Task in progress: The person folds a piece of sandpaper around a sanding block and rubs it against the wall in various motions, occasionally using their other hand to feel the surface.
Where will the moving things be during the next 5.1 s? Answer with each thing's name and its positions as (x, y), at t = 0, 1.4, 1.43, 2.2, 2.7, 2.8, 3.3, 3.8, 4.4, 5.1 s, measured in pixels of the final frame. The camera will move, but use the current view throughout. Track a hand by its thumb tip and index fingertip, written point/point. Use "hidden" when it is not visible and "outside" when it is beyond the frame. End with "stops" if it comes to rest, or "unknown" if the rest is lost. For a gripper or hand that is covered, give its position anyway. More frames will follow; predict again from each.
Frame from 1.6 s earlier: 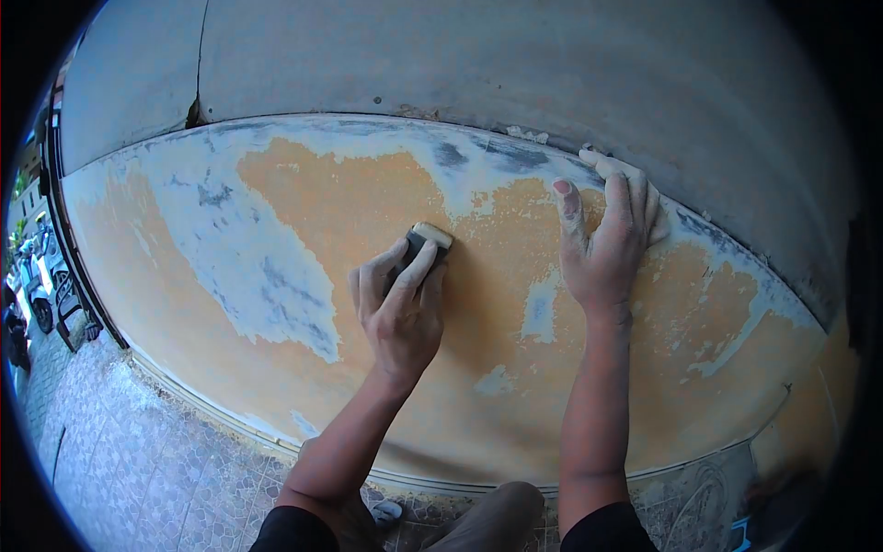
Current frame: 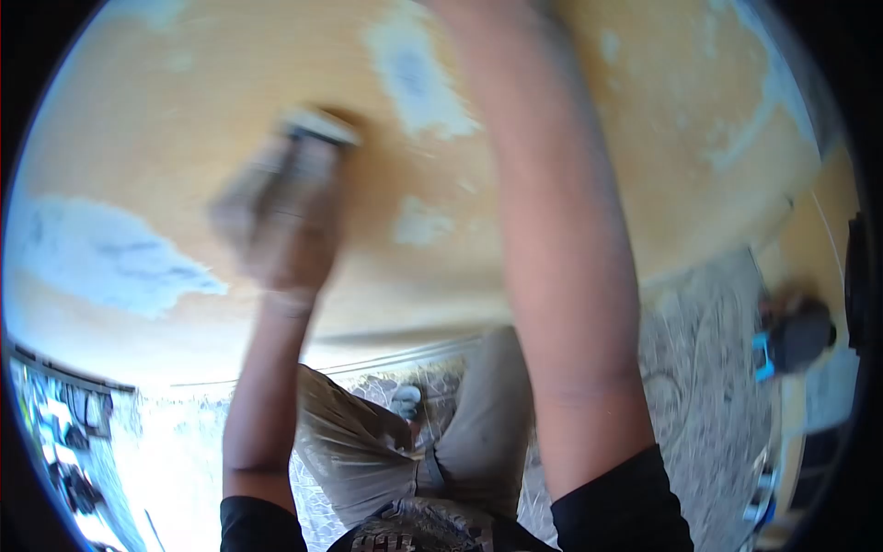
sanding block wrapped in dark sandpaper: (312, 149) (231, 151) (291, 181) (231, 223) (204, 225) (136, 199) (102, 176) (122, 213) (261, 255) (273, 279)
left hand: (335, 169)/(317, 165) (265, 178)/(238, 149) (305, 212)/(297, 189) (247, 236)/(231, 220) (229, 230)/(198, 220) (164, 198)/(127, 193) (126, 167)/(90, 166) (146, 201)/(110, 201) (275, 270)/(265, 254) (281, 293)/(277, 277)

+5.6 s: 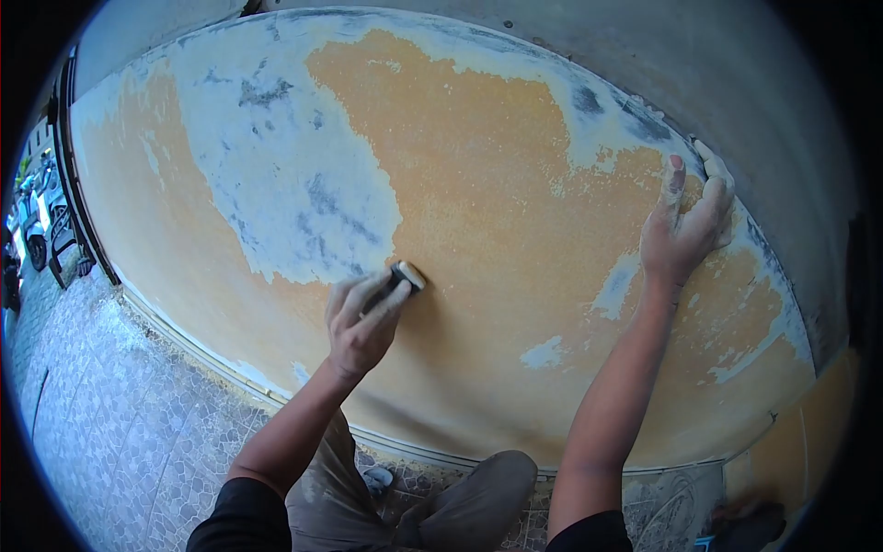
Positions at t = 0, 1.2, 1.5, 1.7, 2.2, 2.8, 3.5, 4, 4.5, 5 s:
sanding block wrapped in dark sandpaper: (393, 286) (454, 171) (475, 310) (471, 344) (460, 416) (596, 349) (537, 290) (557, 296) (508, 323) (487, 323)
left hand: (394, 297)/(406, 283) (455, 194)/(468, 172) (471, 327)/(487, 310) (464, 322)/(473, 303) (443, 391)/(449, 374) (555, 77)/(582, 23) (522, 60)/(506, 33) stops
right hand: (674, 156)/(700, 148) (664, 162)/(696, 148) (664, 166)/(700, 151) (612, 244)/(689, 211) (494, 413)/(488, 366) (568, 350)/(605, 325) (511, 278)/(537, 256) (533, 291)/(548, 279) (486, 326)/(488, 312) (466, 333)/(465, 319)

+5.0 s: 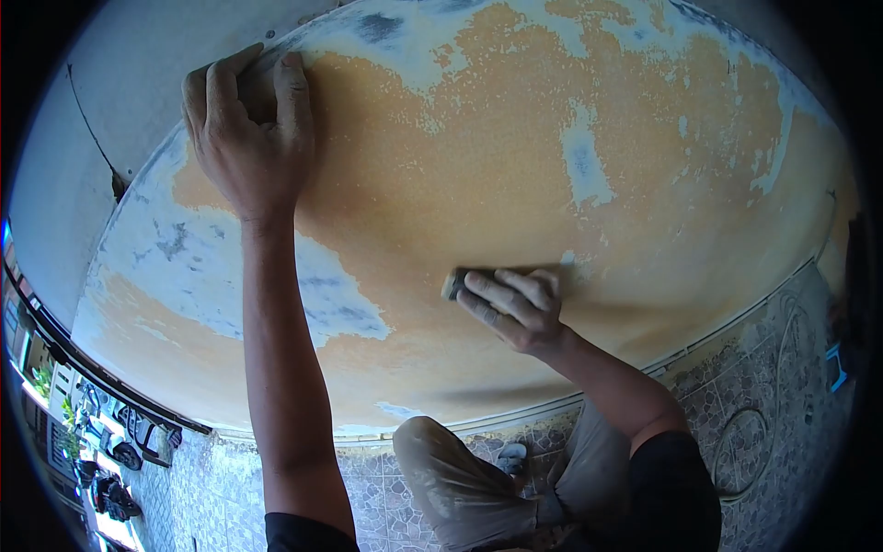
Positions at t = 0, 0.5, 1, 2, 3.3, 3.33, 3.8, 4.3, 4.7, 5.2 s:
sanding block wrapped in dark sandpaper: (486, 284) (462, 312) (455, 312) (536, 289) (547, 284) (530, 310) (516, 320) (533, 331) (524, 303) (483, 312)
left hand: (292, 60)/(262, 52) (294, 63)/(263, 53) (294, 65)/(263, 54) (293, 66)/(262, 51) (287, 67)/(257, 53) (287, 68)/(257, 54) (279, 67)/(251, 52) (280, 64)/(251, 52) (281, 61)/(250, 52) (274, 72)/(255, 61)
right hand: (474, 305)/(459, 296) (465, 319)/(444, 317) (460, 317)/(441, 313) (526, 305)/(520, 300) (522, 294)/(539, 278) (520, 308)/(535, 294) (504, 330)/(503, 323) (522, 334)/(528, 319) (512, 313)/(516, 300) (479, 325)/(466, 319)

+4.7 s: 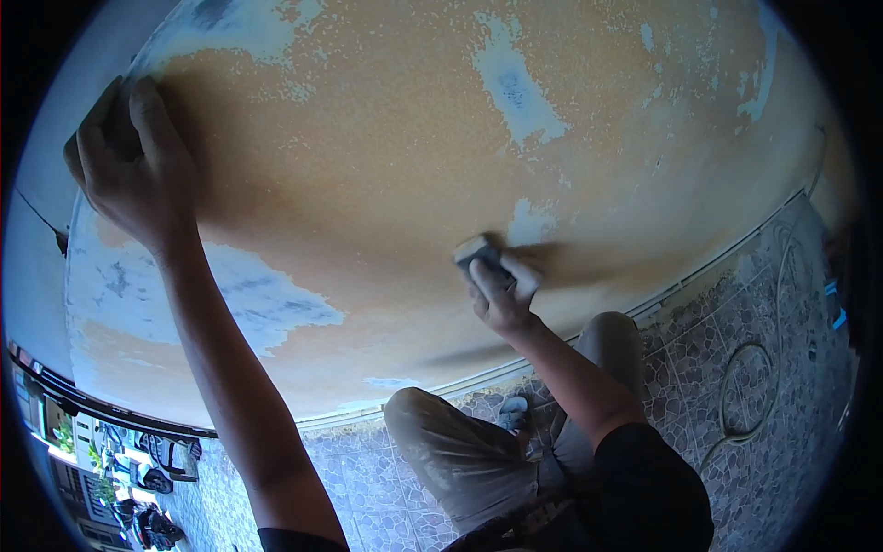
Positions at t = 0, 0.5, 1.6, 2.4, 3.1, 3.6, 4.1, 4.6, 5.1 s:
sanding block wrapped in dark sandpaper: (484, 262) (440, 279) (547, 167) (501, 279) (495, 292) (463, 314) (510, 257) (555, 203) (476, 369)
left hand: (142, 83)/(119, 85) (130, 101)/(115, 97) (137, 99)/(115, 97) (349, 278)/(286, 260) (412, 349)/(378, 339) (416, 349)/(380, 338) (418, 348)/(387, 334) (420, 350)/(391, 334) (449, 373)/(428, 350)
right hand: (474, 274)/(474, 261) (439, 292)/(421, 289) (519, 183)/(545, 146) (496, 291)/(486, 282) (487, 301)/(500, 279) (462, 323)/(467, 299) (490, 275)/(512, 240) (526, 218)/(571, 185) (483, 362)/(472, 344)

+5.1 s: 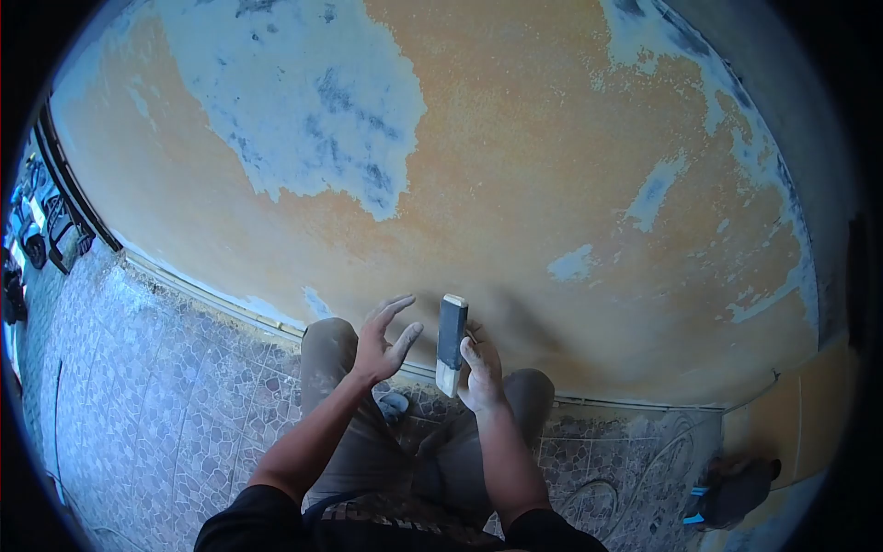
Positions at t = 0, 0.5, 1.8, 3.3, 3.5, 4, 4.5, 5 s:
sanding block wrapped in dark sandpaper: (451, 339) (461, 354) (571, 73) (463, 26) (517, 195) (496, 169) (493, 169) (515, 65)
left hand: (419, 329)/(412, 300) (445, 342)/(443, 331) (584, 95)/(600, 46) (498, 48)/(488, 2) (516, 208)/(553, 187) (507, 182)/(516, 149) (496, 184)/(525, 155) (519, 92)/(543, 47)
right hand: (467, 337)/(457, 319) (487, 338)/(451, 340) (671, 36)/(688, 25) (652, 34)/(683, 20) (650, 29)/(686, 22) (650, 28)/(685, 23) (649, 30)/(685, 22) (656, 35)/(686, 22)

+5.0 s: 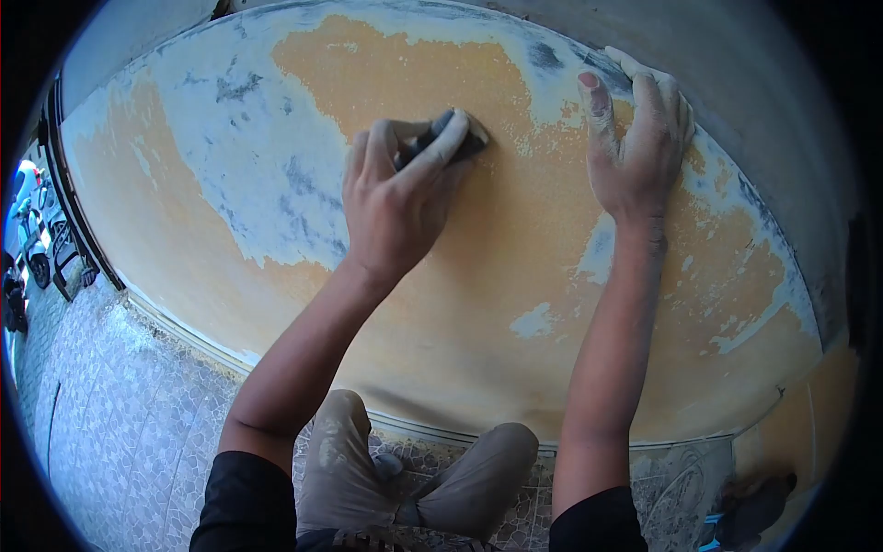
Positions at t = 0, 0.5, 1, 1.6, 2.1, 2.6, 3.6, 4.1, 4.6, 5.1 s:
sanding block wrapped in dark sandpaper: (444, 144) (527, 82) (499, 55) (523, 258) (503, 294) (528, 288) (500, 170) (380, 190) (375, 214) (375, 213)
left hand: (453, 167)/(466, 122) (539, 105)/(554, 61) (526, 79)/(534, 34) (518, 279)/(560, 263) (504, 310)/(541, 305) (524, 298)/(567, 289) (512, 191)/(529, 153) (404, 197)/(385, 160) (399, 211)/(366, 187) (397, 214)/(373, 188)
right hand: (576, 83)/(612, 58) (643, 101)/(661, 90) (664, 101)/(659, 100) (659, 95)/(660, 97) (646, 99)/(655, 93) (632, 97)/(656, 84) (633, 106)/(655, 90) (632, 109)/(656, 90) (629, 103)/(655, 90) (633, 97)/(656, 89)

